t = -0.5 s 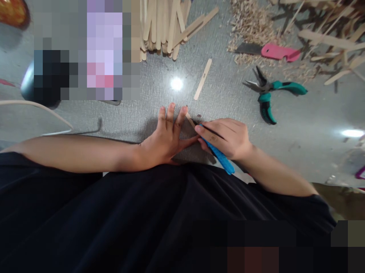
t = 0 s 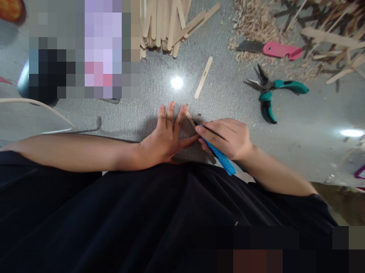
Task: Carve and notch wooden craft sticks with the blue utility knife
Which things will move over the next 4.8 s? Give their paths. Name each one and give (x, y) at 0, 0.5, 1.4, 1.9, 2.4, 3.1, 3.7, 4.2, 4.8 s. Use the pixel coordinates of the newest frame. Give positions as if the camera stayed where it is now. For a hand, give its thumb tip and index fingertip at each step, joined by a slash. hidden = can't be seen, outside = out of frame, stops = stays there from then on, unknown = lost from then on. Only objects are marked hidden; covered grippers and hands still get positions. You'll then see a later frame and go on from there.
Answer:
left hand: (178, 165)/(204, 128) (177, 164)/(204, 128) (185, 139)/(212, 129) (187, 138)/(215, 133) (187, 139)/(210, 122) (177, 162)/(206, 129) (181, 143)/(208, 124) (184, 144)/(207, 123) (186, 147)/(213, 131)

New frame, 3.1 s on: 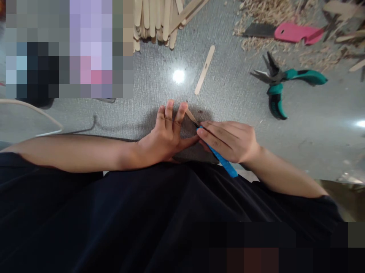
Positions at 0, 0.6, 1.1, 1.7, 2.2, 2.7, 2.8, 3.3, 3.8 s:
left hand: (178, 160)/(207, 126) (181, 141)/(209, 122) (184, 143)/(208, 121) (187, 146)/(214, 130) (188, 149)/(213, 129) (187, 140)/(216, 130) (185, 136)/(217, 128) (182, 136)/(211, 131) (183, 137)/(214, 133)

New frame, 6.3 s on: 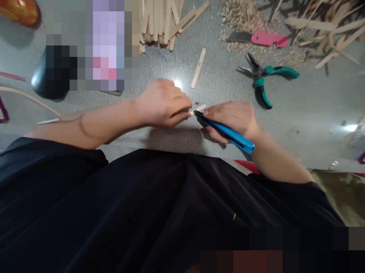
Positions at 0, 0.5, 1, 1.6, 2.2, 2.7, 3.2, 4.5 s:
blue utility knife: (225, 132) (222, 133) (221, 136) (220, 137) (218, 137) (218, 137) (220, 139) (212, 144)
left hand: (191, 121)/(184, 111) (186, 124)/(203, 103) (186, 126)/(201, 104) (181, 127)/(203, 103) (187, 127)/(200, 102) (185, 125)/(204, 106) (185, 130)/(203, 107) (186, 128)/(204, 109)
right hand: (206, 128)/(201, 120) (203, 131)/(199, 123) (203, 132)/(198, 121) (201, 134)/(199, 124) (201, 134)/(197, 124) (202, 131)/(194, 125) (204, 132)/(196, 126) (198, 139)/(190, 130)

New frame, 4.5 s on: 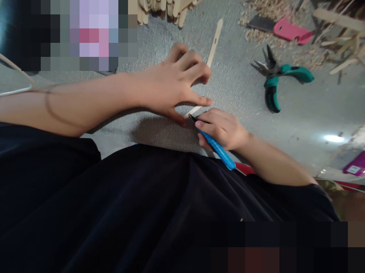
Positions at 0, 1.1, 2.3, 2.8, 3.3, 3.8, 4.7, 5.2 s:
blue utility knife: (215, 145) (219, 148) hidden (267, 100) (254, 105) (228, 122) (243, 114) (237, 117)
wooden craft stick: (196, 109) (195, 110) (193, 108) (201, 94) (220, 66) (226, 75) (220, 90) (212, 99)
left hand: (186, 124)/(208, 105) (183, 127)/(207, 103) (191, 101)/(190, 99) (191, 92)/(192, 91) (209, 73)/(208, 84) (227, 81)/(208, 96) (213, 91)/(203, 102) (203, 98)/(188, 104)
right hand: (199, 137)/(193, 127) (202, 143)/(196, 138) unknown

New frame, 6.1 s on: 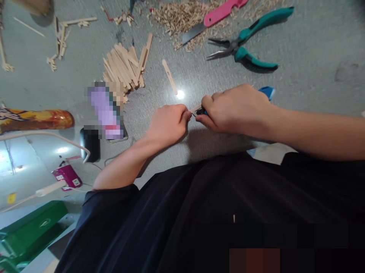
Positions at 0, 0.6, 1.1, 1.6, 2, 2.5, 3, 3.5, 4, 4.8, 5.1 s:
blue utility knife: (233, 102) (233, 102) (234, 101) (235, 101) (236, 102) (236, 102) (233, 103) (233, 90) (233, 88) (228, 97) (233, 109)
wooden craft stick: (197, 108) (196, 109) (196, 109) (195, 108) (195, 108) (195, 108) (197, 107) (196, 95) (196, 94) (183, 95) (195, 105)
left hand: (189, 113)/(182, 123) (189, 114)/(181, 124) (188, 114)/(182, 124) (188, 114)/(182, 124) (188, 114)/(183, 124) (188, 114)/(183, 124) (191, 111)/(185, 119) (192, 100)/(186, 107) (191, 96)/(187, 106) (191, 101)/(181, 98) (194, 115)/(192, 78)
right hand: (194, 119)/(207, 112) (194, 116)/(206, 107) (195, 116)/(205, 107) (196, 116)/(205, 111) (197, 115)/(205, 110) (196, 115)/(206, 111) (197, 115)/(204, 107) (199, 105)/(207, 90) (200, 102)/(206, 87) (200, 109)/(208, 99) (221, 88)/(213, 100)

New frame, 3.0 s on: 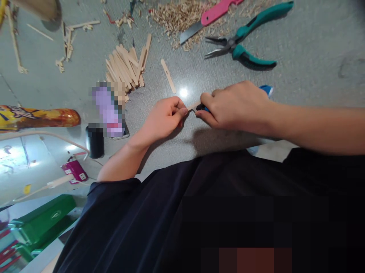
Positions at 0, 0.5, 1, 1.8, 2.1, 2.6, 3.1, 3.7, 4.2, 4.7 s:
blue utility knife: (232, 101) (231, 88) (231, 86) (225, 96) (225, 107) (216, 114) (216, 116) stops
wooden craft stick: (195, 105) (193, 94) (192, 93) (180, 93) (191, 104) (198, 121) stops
left hand: (189, 109)/(183, 118) (189, 98)/(184, 105) (187, 94)/(184, 105) (187, 99)/(179, 96) (190, 113)/(189, 77) (196, 132)/(204, 86) (198, 127)/(205, 89) (198, 125)/(205, 90) (199, 127)/(207, 91) (199, 126)/(204, 92)
right hand: (196, 114)/(203, 105) (197, 103)/(205, 88) (197, 101)/(204, 86) (197, 107)/(206, 98) (210, 87)/(208, 98) (197, 102)/(201, 106) (195, 104)/(201, 108) (191, 101)/(203, 110) (195, 100)/(200, 107) (193, 100)/(199, 107)

